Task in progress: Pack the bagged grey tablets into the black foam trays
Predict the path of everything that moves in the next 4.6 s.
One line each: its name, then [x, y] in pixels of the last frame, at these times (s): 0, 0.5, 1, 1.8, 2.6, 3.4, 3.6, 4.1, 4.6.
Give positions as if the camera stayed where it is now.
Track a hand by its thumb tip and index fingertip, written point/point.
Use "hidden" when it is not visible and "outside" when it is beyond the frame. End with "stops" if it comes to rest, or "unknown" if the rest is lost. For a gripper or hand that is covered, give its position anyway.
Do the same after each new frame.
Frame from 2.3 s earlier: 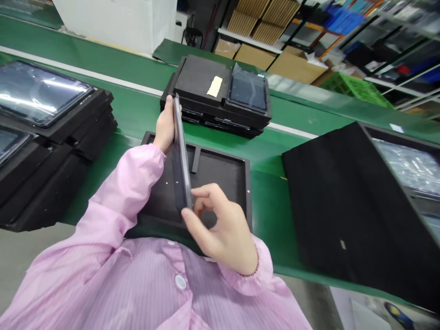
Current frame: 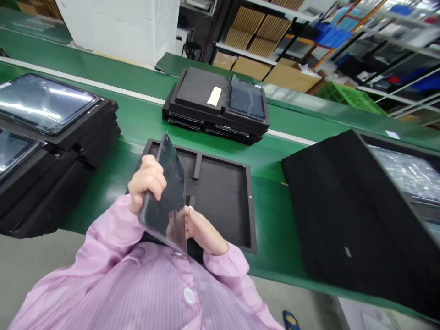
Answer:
bagged grey tablet: [167, 197] [184, 170] [190, 171] [182, 170] [232, 198] [249, 212] [300, 238] [342, 200] [308, 166]
black foam tray: [196, 192] [196, 192] [196, 192] [196, 192] [193, 191] [226, 201] [269, 210] [332, 181] [306, 154]
left hand: [141, 193]/[159, 197] [165, 215]/[169, 197] [166, 213]/[171, 194] [164, 213]/[168, 197] [136, 197]/[128, 180] [165, 198]/[162, 176] [186, 203]/[189, 184] [188, 202]/[192, 192] [189, 200]/[192, 191]
right hand: [186, 204]/[174, 215] [207, 185]/[211, 175] [133, 234]/[128, 238] [222, 207]/[227, 201] [225, 229]/[215, 212] [276, 237]/[275, 239] [324, 268]/[325, 271] [333, 216]/[336, 224] [301, 178]/[305, 185]

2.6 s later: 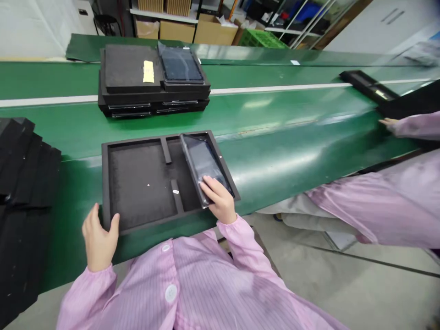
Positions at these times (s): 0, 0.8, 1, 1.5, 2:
bagged grey tablet: [205, 167] [224, 171] [265, 171] [280, 128] [251, 112]
black foam tray: [168, 179] [207, 172] [239, 160] [271, 116] [248, 101]
left hand: [116, 214]/[99, 201] [147, 198]/[135, 179] [169, 192]/[164, 173] [171, 189]/[171, 178] [171, 187]/[171, 178]
right hand: [210, 195]/[196, 186] [249, 179]/[249, 181] [285, 183]/[286, 185] [279, 143]/[282, 148] [250, 123]/[254, 128]

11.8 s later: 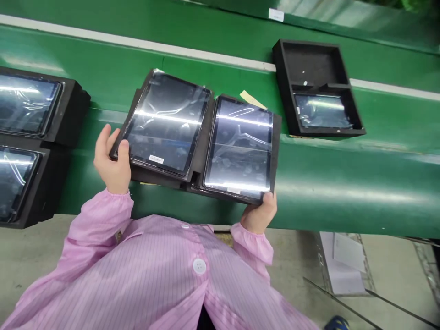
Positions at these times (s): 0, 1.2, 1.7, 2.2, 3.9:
bagged grey tablet: [165, 124] [161, 116] [153, 95] [152, 143] [158, 143]
bagged grey tablet: [240, 148] [254, 139] [261, 118] [229, 158] [207, 147]
left hand: [124, 141]/[109, 123] [122, 140]/[122, 132] [113, 129]/[117, 126] [121, 169]/[110, 151] [136, 180]/[117, 162]
right hand: [270, 192]/[262, 179] [296, 168]/[306, 152] [303, 163]/[331, 138] [259, 180]/[282, 162] [204, 97]/[222, 114]

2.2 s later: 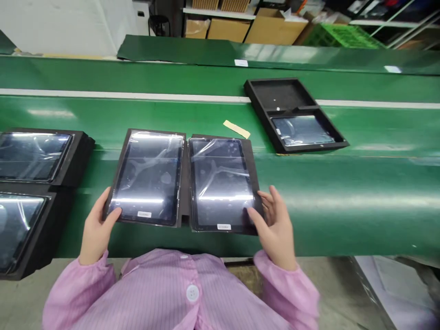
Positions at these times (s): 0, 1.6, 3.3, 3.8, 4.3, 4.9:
bagged grey tablet: [221, 183] [193, 181] [224, 182] [224, 184] [232, 191] [227, 181]
left hand: [119, 205]/[110, 188] [133, 214]/[116, 197] [212, 230]/[217, 211] [208, 226]/[215, 213] [201, 212]/[200, 191] [203, 213]/[195, 181]
right hand: [251, 204]/[270, 184] [183, 142]/[202, 151] [222, 147]/[221, 146] [238, 146]/[235, 138] [226, 151]/[234, 153] [259, 142]/[253, 148]

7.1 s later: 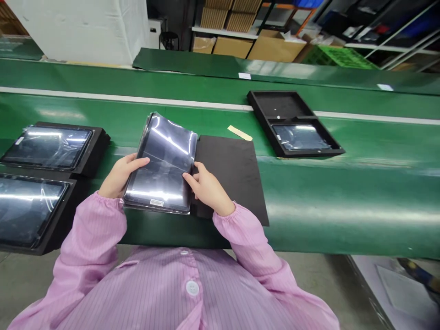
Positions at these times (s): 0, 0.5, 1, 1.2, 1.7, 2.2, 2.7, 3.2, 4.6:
stack of black foam trays: [199, 179] [199, 179] [199, 179] [199, 179] [187, 182] [198, 180] [186, 175] [168, 132] [178, 97]
bagged grey tablet: [158, 169] [207, 129] [197, 174] [203, 176] [266, 126] [257, 188] [246, 189] [214, 132] [245, 103]
bagged grey tablet: [162, 163] [204, 135] [193, 185] [201, 187] [263, 124] [261, 187] [250, 189] [217, 130] [233, 104]
left hand: [151, 160]/[149, 156] [162, 163]/[156, 151] [157, 171]/[158, 168] [156, 172]/[160, 167] [131, 168]/[132, 153] [133, 184]/[135, 183] [125, 182]/[128, 180] [114, 144]/[116, 146] [232, 25]/[221, 71]
right hand: [185, 175]/[191, 166] [207, 152]/[210, 152] [195, 194]/[205, 167] [197, 195]/[202, 178] [274, 144]/[263, 148] [271, 173]/[265, 176] [260, 171]/[252, 175] [230, 118]/[227, 122] [254, 146]/[254, 104]

